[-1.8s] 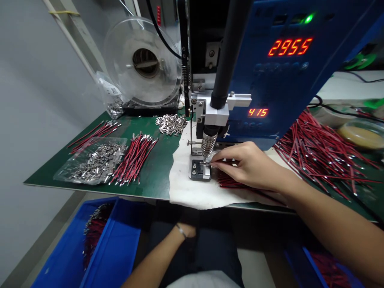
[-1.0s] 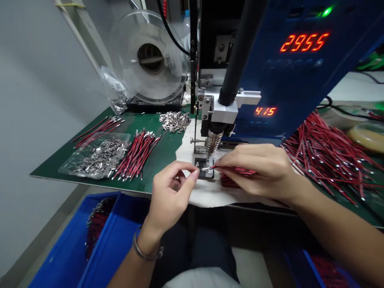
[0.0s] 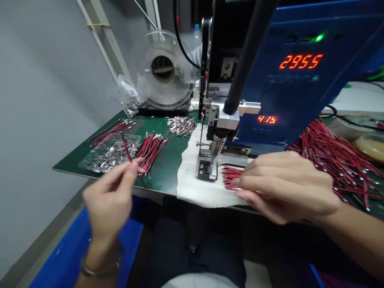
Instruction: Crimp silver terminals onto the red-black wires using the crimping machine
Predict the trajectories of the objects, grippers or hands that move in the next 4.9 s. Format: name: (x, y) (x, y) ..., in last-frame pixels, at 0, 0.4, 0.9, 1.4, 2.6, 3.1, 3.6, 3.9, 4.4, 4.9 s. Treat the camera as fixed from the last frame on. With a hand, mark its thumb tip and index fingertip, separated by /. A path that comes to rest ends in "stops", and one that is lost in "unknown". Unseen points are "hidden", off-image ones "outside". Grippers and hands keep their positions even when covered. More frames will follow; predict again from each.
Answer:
red-black wire: (149, 153) (118, 143) (125, 139) hidden hidden hidden hidden hidden hidden hidden
silver terminal: hidden hidden hidden hidden (135, 143) (207, 156) (209, 159) stops
right hand: (235, 188)/(235, 189) (242, 171)/(239, 171) (238, 176)/(235, 179) (238, 168)/(234, 171) (226, 162)/(224, 165) (222, 163)/(220, 165) (222, 164)/(221, 167) stops

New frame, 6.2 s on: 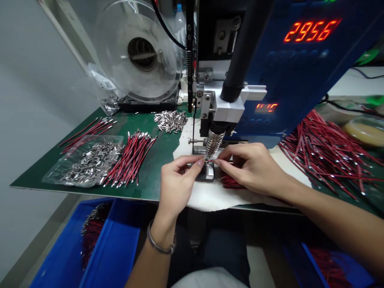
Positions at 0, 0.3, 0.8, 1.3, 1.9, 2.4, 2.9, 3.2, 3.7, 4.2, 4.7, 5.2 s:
left hand: (205, 161)/(206, 159) (205, 161)/(205, 158) (204, 161)/(205, 159) (204, 161)/(204, 159) (203, 161)/(203, 161) (204, 161)/(204, 162) (204, 162)/(203, 162) (203, 163)/(203, 161) (205, 162)/(204, 162) (204, 163)/(203, 163) (204, 163)/(202, 164) (194, 157)/(192, 164)

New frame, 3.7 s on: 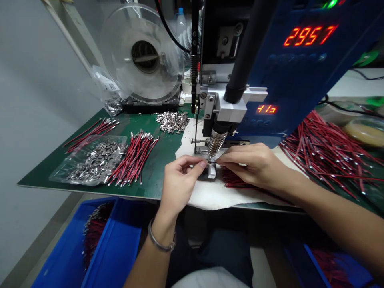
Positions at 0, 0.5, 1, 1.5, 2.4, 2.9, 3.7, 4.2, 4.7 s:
red-black wire: (224, 162) (224, 163) (224, 163) (225, 162) (201, 181) (135, 149) hidden hidden hidden
silver terminal: hidden hidden hidden hidden hidden hidden hidden (197, 147) (206, 156)
left hand: (207, 162)/(206, 162) (206, 163)/(205, 162) (206, 162)/(204, 163) (197, 156)/(195, 163) (202, 192)/(208, 188) (142, 149)/(133, 156) (107, 153)/(102, 153) (198, 149)/(195, 147) (207, 158)/(204, 155)
right hand: (226, 163)/(218, 166) (226, 163)/(219, 166) (225, 164)/(218, 167) (225, 164)/(219, 167) (237, 194)/(235, 184) (240, 167)/(242, 167) (238, 167)/(232, 170) (236, 166)/(232, 169) (222, 161)/(219, 162)

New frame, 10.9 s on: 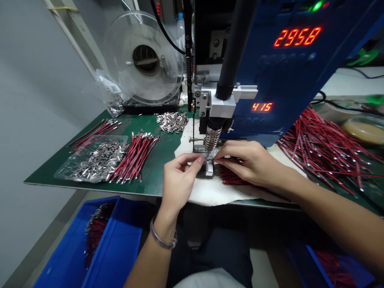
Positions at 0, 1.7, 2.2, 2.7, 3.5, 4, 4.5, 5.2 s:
red-black wire: (222, 158) (221, 159) (221, 159) (222, 159) (177, 171) (121, 149) hidden hidden
right hand: (222, 162)/(216, 164) (222, 162)/(217, 164) (222, 162)/(216, 164) (222, 162)/(216, 164) (200, 192)/(190, 182) (236, 161)/(233, 162) (231, 164)/(227, 168) (231, 159)/(225, 163)

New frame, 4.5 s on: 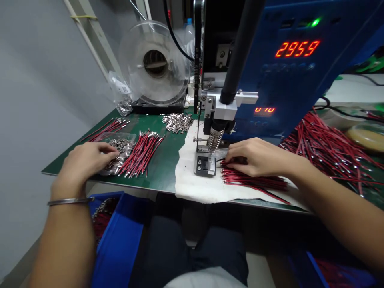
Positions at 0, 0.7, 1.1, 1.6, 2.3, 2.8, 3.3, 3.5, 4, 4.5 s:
silver terminal: hidden (184, 144) (198, 147) (208, 153) (209, 156) stops
left hand: (121, 154)/(115, 152) (182, 147)/(186, 140) (199, 149)/(195, 144) (208, 156)/(206, 152) (209, 156)/(208, 154) (209, 156)/(209, 153) (208, 156)/(208, 154) (208, 156)/(206, 155) stops
right hand: (232, 165)/(228, 168) (232, 159)/(227, 163) (229, 161)/(223, 163) (219, 160)/(216, 160) stops

